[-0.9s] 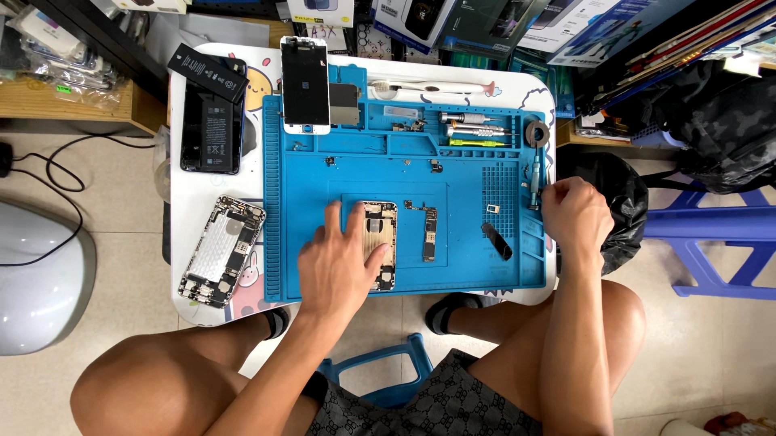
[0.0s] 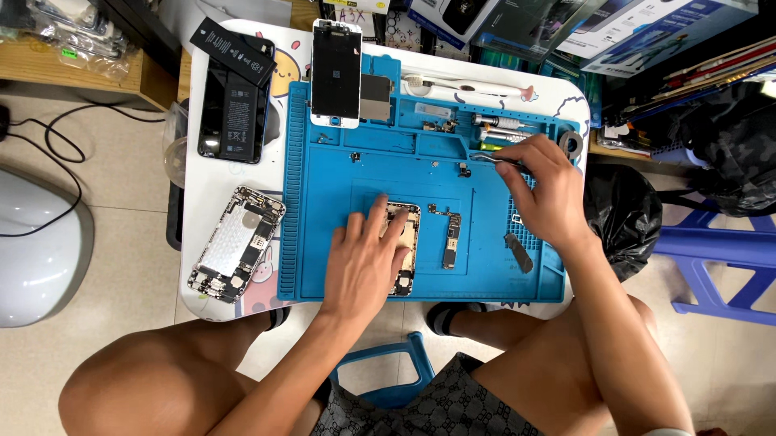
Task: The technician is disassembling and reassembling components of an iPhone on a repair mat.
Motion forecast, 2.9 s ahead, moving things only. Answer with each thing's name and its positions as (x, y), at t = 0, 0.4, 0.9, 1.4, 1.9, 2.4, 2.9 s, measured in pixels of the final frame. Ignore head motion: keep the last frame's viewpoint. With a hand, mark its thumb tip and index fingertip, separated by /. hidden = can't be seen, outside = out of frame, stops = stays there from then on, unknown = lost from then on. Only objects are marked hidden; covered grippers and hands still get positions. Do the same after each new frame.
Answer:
metal tweezers: (495, 160) (470, 163) (457, 163) stops
right hand: (503, 161)/(495, 154) (469, 163)/(467, 158) (461, 164)/(462, 161) (463, 164)/(464, 163) (462, 164)/(464, 164) stops

